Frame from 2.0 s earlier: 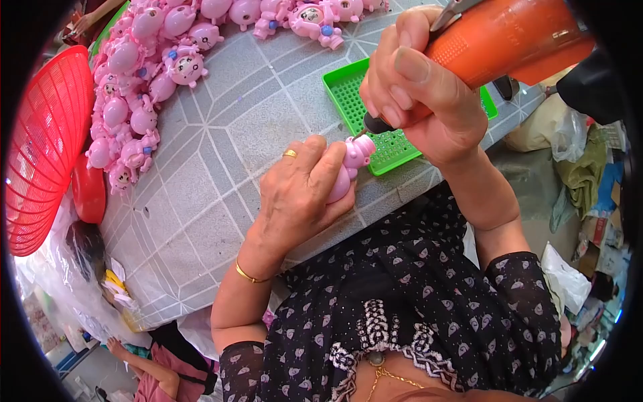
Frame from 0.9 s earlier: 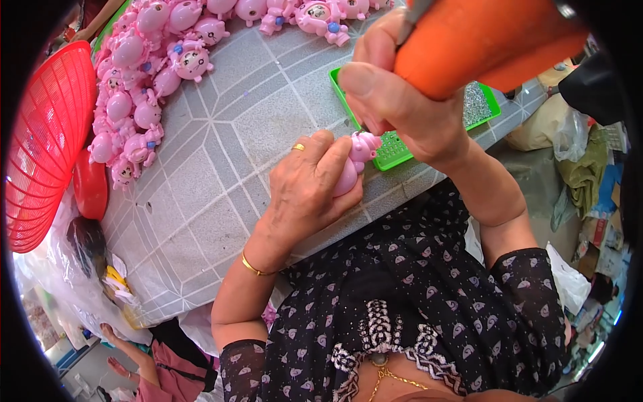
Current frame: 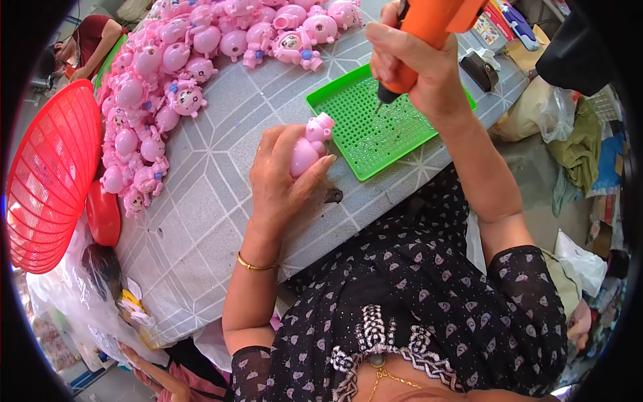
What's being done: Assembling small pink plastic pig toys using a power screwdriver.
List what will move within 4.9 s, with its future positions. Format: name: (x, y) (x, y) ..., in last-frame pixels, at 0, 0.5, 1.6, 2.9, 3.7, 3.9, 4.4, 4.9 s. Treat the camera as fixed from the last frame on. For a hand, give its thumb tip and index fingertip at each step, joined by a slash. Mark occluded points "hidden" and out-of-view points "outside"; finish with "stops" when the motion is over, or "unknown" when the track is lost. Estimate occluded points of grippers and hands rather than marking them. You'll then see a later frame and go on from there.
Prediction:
orange power screwdriver: (424, 28) (422, 25) (417, 27) (394, 29) (398, 32) (397, 31) (399, 34) (443, 9)
right hand: (368, 27)/(379, 32) (369, 23)/(382, 24) (372, 27)/(385, 25) (324, 29)/(349, 37) (309, 52)/(338, 50) (308, 51)/(335, 50) (298, 65)/(320, 63) (368, 4)/(385, 11)

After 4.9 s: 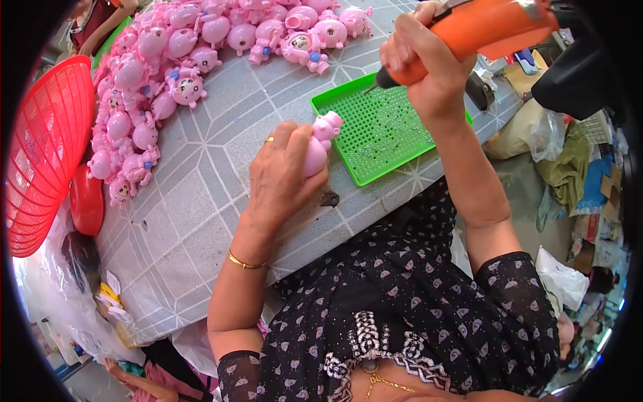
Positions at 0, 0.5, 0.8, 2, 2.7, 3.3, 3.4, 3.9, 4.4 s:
orange power screwdriver: (464, 32) (424, 24) (422, 24) (423, 25) (445, 28) (441, 28) (440, 30) (442, 37) (447, 42)
pink plastic pig toy: (318, 150) (315, 147) (313, 145) (314, 144) (307, 145) (312, 149) (311, 156) (312, 171) (319, 156)
left hand: (320, 162)/(311, 130) (322, 154)/(309, 125) (321, 153)/(307, 125) (320, 158)/(307, 123) (318, 159)/(302, 121) (310, 172)/(308, 140) (318, 181)/(306, 147) (343, 210)/(309, 143) (334, 181)/(312, 130)
right hand: (397, 17)/(410, 26) (369, 27)/(383, 32) (371, 28)/(384, 33) (373, 29)/(387, 33) (395, 25)/(408, 26) (392, 20)/(403, 24) (392, 29)/(401, 29) (393, 31)/(404, 35) (396, 34)/(405, 44)

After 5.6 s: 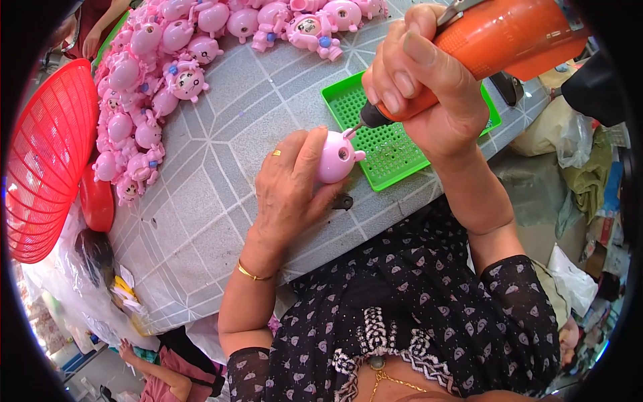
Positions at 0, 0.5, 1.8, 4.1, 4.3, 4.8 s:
orange power screwdriver: (482, 50) (484, 51) (499, 25) (451, 41) stops
pink plastic pig toy: (334, 158) (333, 157) (325, 148) stops
left hand: (335, 179)/(326, 130) (337, 178)/(325, 129) (346, 166)/(317, 119) stops
right hand: (402, 38)/(415, 40) (379, 49)/(399, 50) (430, 15)/(441, 23) (349, 43)/(379, 49) (347, 43)/(376, 49) (338, 45)/(365, 53)

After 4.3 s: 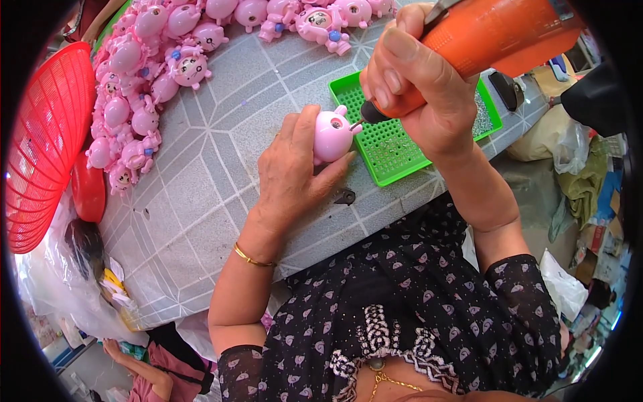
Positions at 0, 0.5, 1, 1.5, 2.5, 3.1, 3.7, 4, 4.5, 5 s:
orange power screwdriver: (477, 42) (475, 42) (435, 33) (517, 17) outside stops
pink plastic pig toy: (331, 138) (331, 137) (329, 138) (243, 118) (187, 325) hidden hidden hidden hidden hidden
left hand: (344, 157)/(320, 108) (345, 158)/(320, 108) (347, 159)/(321, 109) (221, 113)/(236, 85) (172, 335)/(171, 316) (269, 273)/(249, 265) (279, 249)/(269, 247) (303, 272)/(299, 271) (322, 234)/(313, 219) (292, 297)/(286, 283)
right hand: (374, 33)/(400, 43) (365, 34)/(388, 46) (318, 69)/(348, 73) outside (431, 220)/(423, 221) (462, 182)/(463, 180) (463, 190)/(470, 186) (463, 253)/(463, 250) (382, 110)/(374, 94) outside

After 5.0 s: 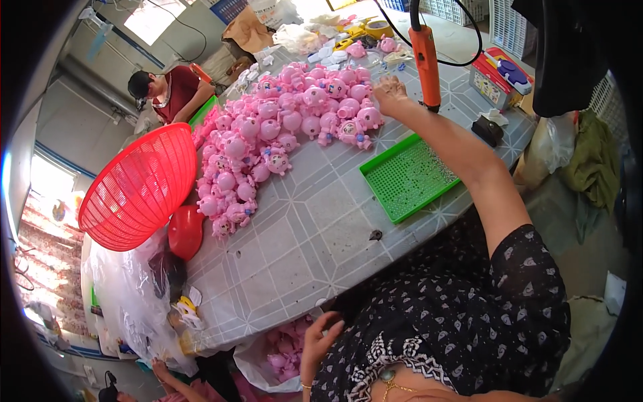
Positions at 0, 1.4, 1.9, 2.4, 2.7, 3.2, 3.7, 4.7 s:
pink plastic pig toy: hidden (350, 224) (354, 220) (400, 236) (398, 253) (350, 249) (318, 235) (313, 238)
green perforated tray of screws: (414, 175) (414, 175) (414, 175) (414, 171) (409, 184) (406, 188) (408, 188) (413, 192)
left hand: (341, 323)/(338, 314) (341, 235)/(333, 213) (370, 236)/(357, 206) (411, 255)/(401, 224) (408, 271)/(396, 241) (366, 260)/(348, 238) (330, 242)/(310, 220) (375, 256)/(372, 247)
right hand: (377, 102)/(375, 89) (365, 234)/(356, 201) (426, 113)/(441, 89) (455, 136)/(452, 127) (457, 148)/(446, 141) (455, 151)/(448, 144) (450, 149)/(453, 145) (458, 155)/(465, 153)

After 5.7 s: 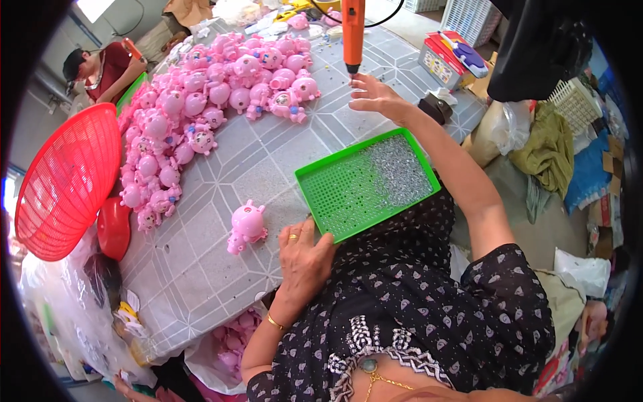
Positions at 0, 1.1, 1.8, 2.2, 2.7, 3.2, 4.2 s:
orange power screwdriver: (353, 30) (367, 100) (401, 43) stops
left hand: (332, 245)/(327, 238) (371, 175)/(343, 130) (335, 108)/(309, 84) (336, 162)/(311, 139) stops
right hand: (350, 104)/(351, 77) (345, 174)/(347, 182) (365, 118)/(364, 117) (359, 116)/(361, 115) (355, 113)/(358, 109) (355, 132)/(362, 130) (360, 124)/(363, 121)

